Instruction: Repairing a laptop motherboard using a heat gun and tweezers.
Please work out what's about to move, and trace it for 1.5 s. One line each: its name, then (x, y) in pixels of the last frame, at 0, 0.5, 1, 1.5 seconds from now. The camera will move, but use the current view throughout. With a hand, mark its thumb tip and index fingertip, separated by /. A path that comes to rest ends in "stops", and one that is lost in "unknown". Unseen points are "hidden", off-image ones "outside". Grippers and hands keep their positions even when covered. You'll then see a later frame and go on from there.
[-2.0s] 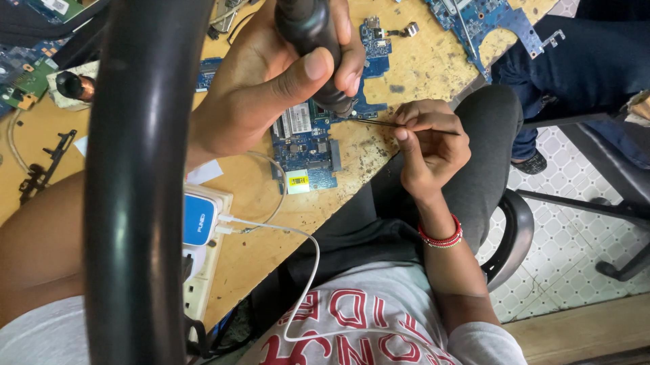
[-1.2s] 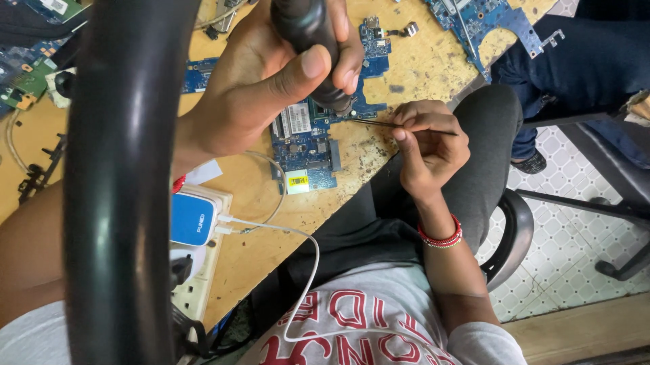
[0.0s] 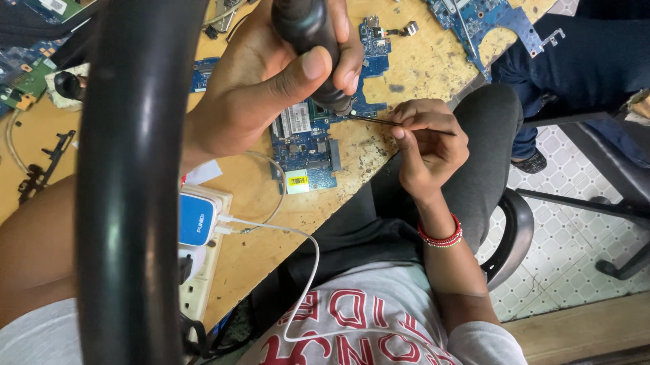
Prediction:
black heat gun: (306, 34) (305, 37) (306, 35) (299, 22)
thin black tweezers: (403, 125) (402, 126) (404, 126) (417, 110)
left hand: (327, 61)/(343, 42) (328, 65)/(344, 44) (328, 64)/(344, 45) (312, 44)/(333, 25)
right hand: (397, 124)/(407, 128) (397, 126)/(406, 130) (400, 127)/(411, 130) (412, 113)/(423, 112)

